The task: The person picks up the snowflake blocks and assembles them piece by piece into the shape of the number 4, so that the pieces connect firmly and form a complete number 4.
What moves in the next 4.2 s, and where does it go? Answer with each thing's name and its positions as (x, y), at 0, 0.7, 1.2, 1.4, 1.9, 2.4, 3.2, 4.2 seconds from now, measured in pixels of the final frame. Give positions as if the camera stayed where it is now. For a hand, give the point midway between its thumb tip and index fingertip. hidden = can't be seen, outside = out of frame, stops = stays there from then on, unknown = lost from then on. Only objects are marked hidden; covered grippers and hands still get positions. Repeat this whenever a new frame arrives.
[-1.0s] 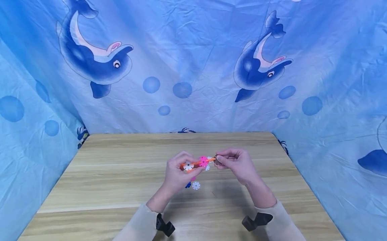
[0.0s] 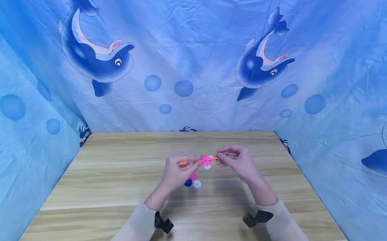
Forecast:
multicolored snowflake block assembly: (203, 161) (201, 161) (202, 161) (202, 161) (206, 156) (207, 152) (204, 147) (206, 144)
brown snowflake block: (218, 159) (218, 157) (218, 157) (217, 155) (222, 152) (224, 149) (225, 143) (226, 140)
left hand: (198, 163) (207, 161) (208, 161) (208, 159) (197, 159) (189, 158) (183, 155) (185, 152)
right hand: (214, 155) (216, 153) (215, 154) (215, 153) (219, 149) (222, 146) (218, 151) (211, 158)

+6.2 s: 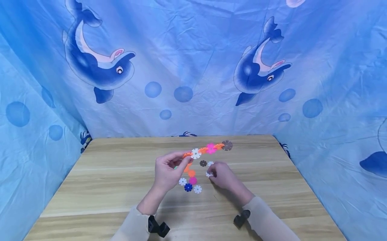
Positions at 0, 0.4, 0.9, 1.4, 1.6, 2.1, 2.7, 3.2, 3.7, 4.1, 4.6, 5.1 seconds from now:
multicolored snowflake block assembly: (207, 150) (206, 152) (205, 152) (203, 151) (203, 152) (201, 152) (201, 152) (202, 152) (204, 157) stops
brown snowflake block: (227, 145) (226, 148) (224, 148) (222, 147) (221, 147) (220, 147) (221, 147) (222, 148) (222, 151) stops
white snowflake block: (209, 174) (212, 175) (214, 173) (220, 158) (223, 154) (232, 147) (230, 146) (230, 146) (229, 149) (230, 150) (229, 150) (229, 153)
left hand: (187, 158) (186, 161) (185, 160) (183, 160) (181, 160) (180, 160) (181, 160) (183, 160) (199, 163) (204, 162) stops
right hand: (205, 178) (206, 179) (209, 174) (218, 158) (221, 153) (231, 145) (230, 144) (229, 145) (228, 149) (228, 150) stops

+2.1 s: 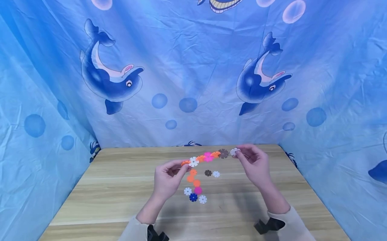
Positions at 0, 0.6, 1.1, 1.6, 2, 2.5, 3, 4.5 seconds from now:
multicolored snowflake block assembly: (205, 158) (205, 158) (206, 158) (208, 164) (209, 165) (208, 165) (208, 166) (215, 157)
brown snowflake block: (224, 153) (224, 154) (225, 154) (225, 158) (226, 159) (225, 159) (225, 160) (231, 148)
white snowflake block: (235, 153) (233, 152) (233, 152) (232, 155) (233, 156) (232, 156) (231, 158) (238, 144)
left hand: (185, 166) (186, 166) (187, 166) (203, 169) (208, 169) (208, 168) (206, 169) (198, 168)
right hand: (235, 152) (233, 151) (232, 152) (231, 155) (232, 157) (230, 157) (230, 159) (236, 144)

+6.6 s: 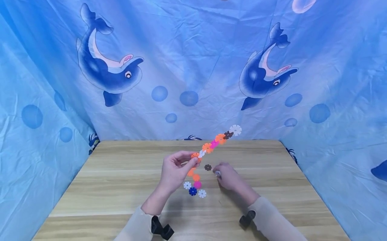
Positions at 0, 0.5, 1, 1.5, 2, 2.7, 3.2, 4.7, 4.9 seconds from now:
multicolored snowflake block assembly: (212, 145) (213, 144) (213, 143) (216, 143) (218, 143) (221, 147) (220, 148) (216, 145) (216, 145)
brown snowflake block: (228, 135) (229, 134) (229, 133) (232, 133) (236, 133) (238, 138) (237, 139) (233, 137) (233, 137)
white snowflake block: (235, 130) (235, 128) (236, 128) (239, 128) (244, 129) (247, 134) (246, 134) (242, 133) (242, 133)
white snowflake block: (218, 173) (218, 175) (217, 158) (213, 156) (212, 156) (212, 157) (209, 158) stops
left hand: (194, 159) (195, 157) (195, 157) (197, 157) (201, 157) (202, 160) (200, 160) (196, 158) (196, 158)
right hand: (213, 177) (215, 178) (213, 161) (212, 159) (210, 159) (209, 163) (206, 162) (206, 167) (205, 168)

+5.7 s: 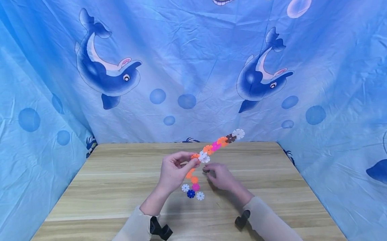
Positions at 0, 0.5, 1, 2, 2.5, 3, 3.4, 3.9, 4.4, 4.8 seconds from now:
brown snowflake block: (206, 171) (209, 176) (213, 176) (217, 156) (214, 154) (212, 156) stops
right hand: (201, 174) (204, 179) (207, 182) (214, 157) (212, 154) (209, 156) stops

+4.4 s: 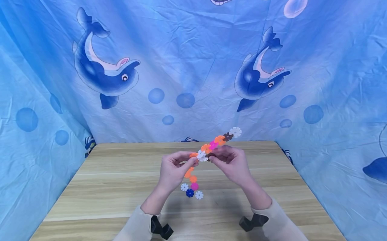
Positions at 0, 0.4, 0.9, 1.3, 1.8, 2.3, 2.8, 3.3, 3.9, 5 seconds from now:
white snowflake block: (199, 195) (199, 195) (199, 195) (199, 195) (199, 195) (198, 194) (203, 194) (205, 183) (215, 159) (216, 155)
right hand: (208, 158) (208, 157) (204, 167) (200, 177) (195, 190) (193, 197) (196, 197) (201, 185) (214, 162) (217, 159)

